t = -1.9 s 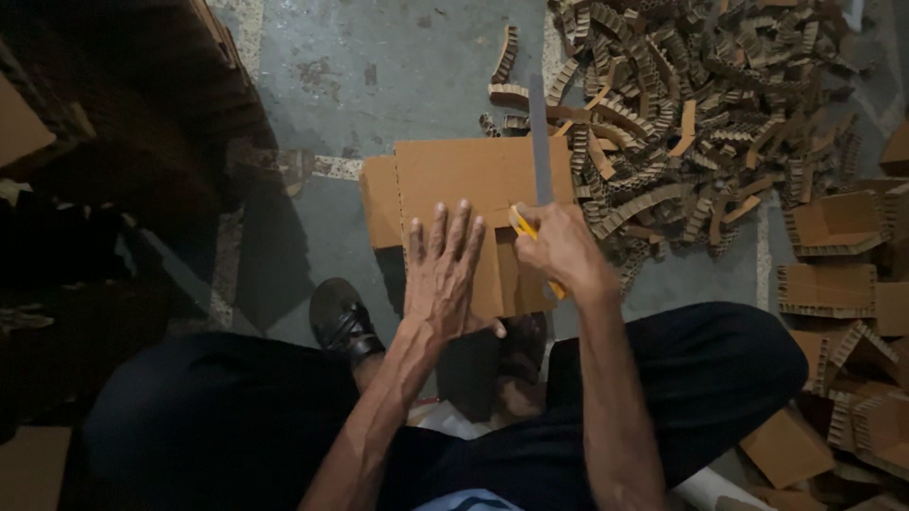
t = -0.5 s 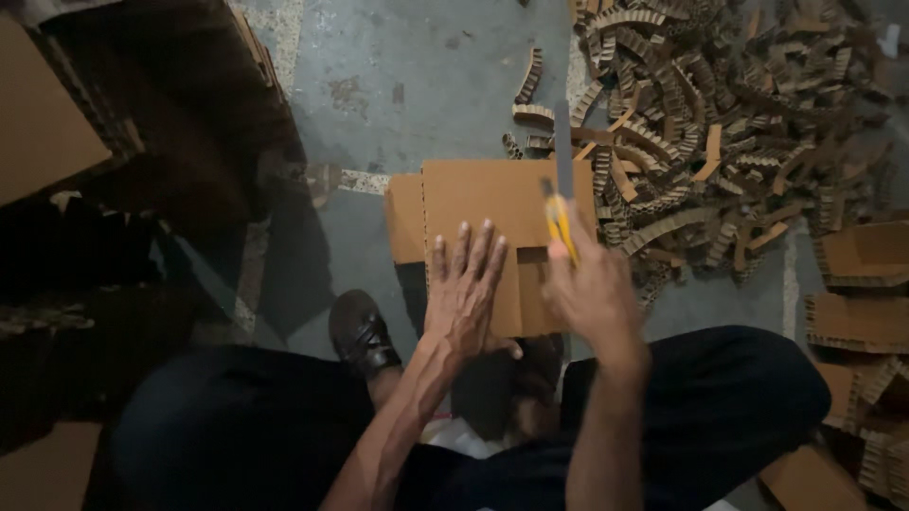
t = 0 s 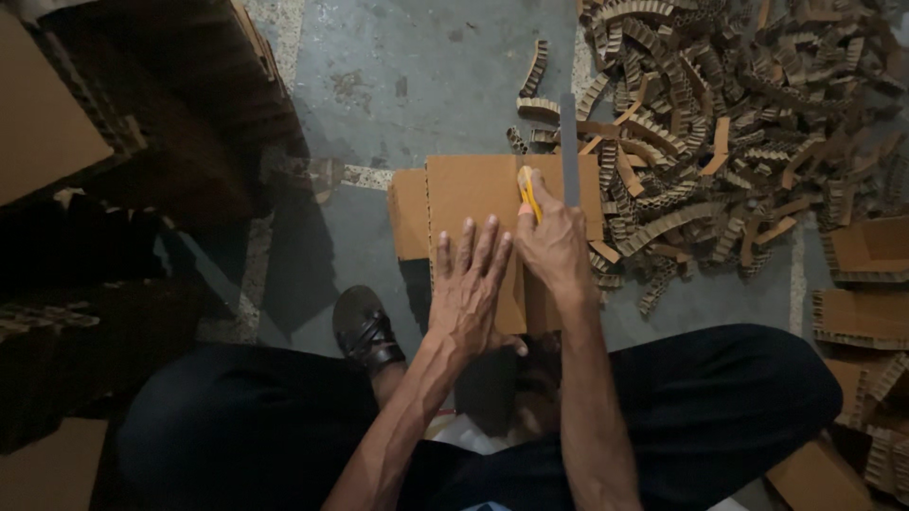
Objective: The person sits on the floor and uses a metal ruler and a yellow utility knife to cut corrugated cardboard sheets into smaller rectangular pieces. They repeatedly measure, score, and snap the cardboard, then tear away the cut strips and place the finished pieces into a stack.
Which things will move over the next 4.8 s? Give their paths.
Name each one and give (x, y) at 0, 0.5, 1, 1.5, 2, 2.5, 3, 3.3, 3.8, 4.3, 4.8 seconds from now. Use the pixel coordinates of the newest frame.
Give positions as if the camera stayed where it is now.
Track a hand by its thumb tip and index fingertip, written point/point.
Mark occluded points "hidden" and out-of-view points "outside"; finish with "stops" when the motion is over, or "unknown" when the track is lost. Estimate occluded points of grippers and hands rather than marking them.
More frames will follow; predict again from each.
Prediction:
yellow utility knife: (531, 197) (539, 231) (612, 282) (593, 296) (609, 303) (638, 315) stops
metal ruler: (570, 163) (577, 164) (599, 192) (561, 205) (564, 244) (608, 208) stops
scored L-shaped honeycomb cardboard piece: (503, 230) (504, 232) (512, 235) (385, 182) (475, 206) (511, 328) (505, 343) (518, 355) (581, 338) (583, 338) (562, 337)
left hand: (521, 356)/(503, 233) (521, 356)/(505, 233) (520, 294)/(439, 234) (375, 274)/(371, 265) (475, 317)/(454, 284) (464, 293)/(443, 246) (489, 321)/(475, 283) (494, 333)/(488, 280) (541, 405)/(552, 342) (576, 415)/(578, 365) (555, 413)/(567, 362)
right hand: (527, 203)/(537, 168) (538, 235)/(528, 207) (569, 276)/(598, 260) (557, 306)/(576, 283) (572, 291)/(565, 262) (652, 306)/(621, 266) (605, 289)/(569, 304) (669, 321)/(576, 309) (627, 407)/(598, 311) (602, 333)/(614, 312) (656, 218)/(617, 261)

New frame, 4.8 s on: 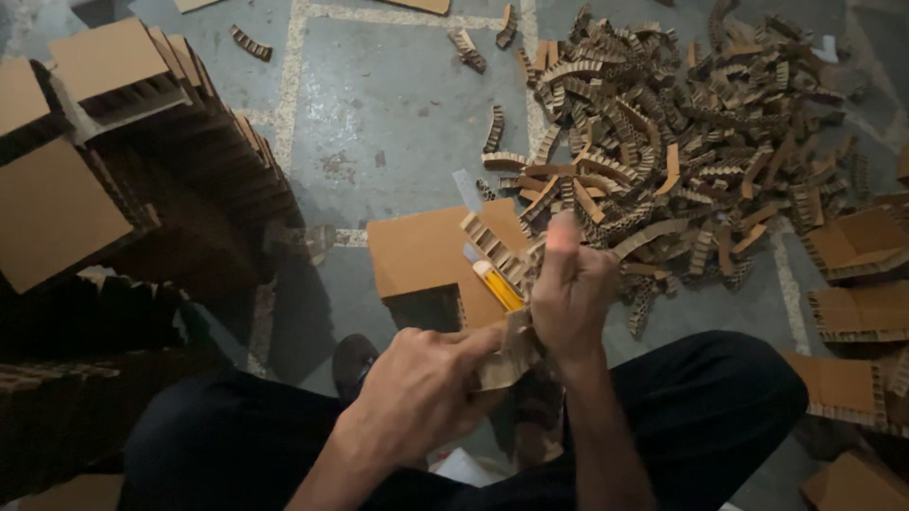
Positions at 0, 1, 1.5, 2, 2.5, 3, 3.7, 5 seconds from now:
scored L-shaped honeycomb cardboard piece: (500, 334) (474, 333) (484, 335) (493, 336) (488, 325) (480, 330) (496, 325) (485, 306)
long honeycomb cardboard strip: hidden (512, 241) (572, 238) (664, 243) (724, 234) hidden hidden hidden
short honeycomb cardboard strip: hidden hidden hidden hidden (580, 296) (577, 296) (704, 258) hidden
left hand: (493, 396)/(497, 350) (474, 383)/(480, 330) (483, 383)/(486, 335) (472, 383)/(483, 328) (457, 368)/(468, 318) (450, 368)/(459, 314) (439, 363)/(445, 318) (473, 347)/(470, 308)
right hand: (563, 222)/(551, 266) (532, 271)/(541, 294) (584, 269)/(577, 315) (699, 269)/(627, 284) (726, 251)/(667, 230) (541, 320)/(564, 289) (694, 243)/(660, 283) (533, 266)/(528, 230)

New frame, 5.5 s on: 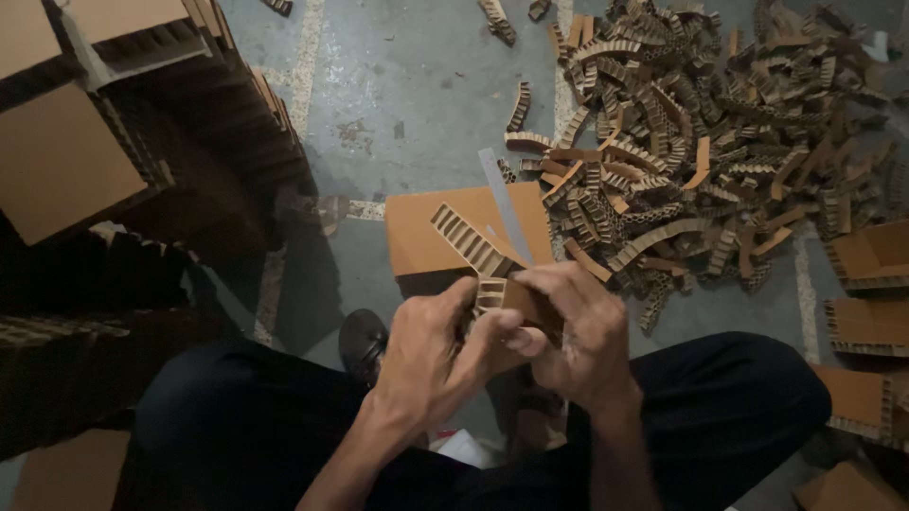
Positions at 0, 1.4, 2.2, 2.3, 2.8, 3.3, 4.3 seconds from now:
yellow utility knife: (520, 288) (520, 288) (520, 288) (520, 288) (520, 288) (517, 257) (474, 211)
scored L-shaped honeycomb cardboard piece: (491, 291) (487, 281) (65, 123) (81, 141) (81, 162) stops
left hand: (514, 316)/(491, 317) (457, 355)/(448, 243) outside outside (377, 247)/(297, 174) (465, 287)/(432, 189) (456, 278)/(447, 189)
right hand: (510, 323)/(528, 278) (657, 252)/(700, 210) (91, 144)/(106, 97) (98, 152)/(112, 106) (387, 254)/(386, 219) (520, 275)/(531, 242) (481, 215)/(485, 208)

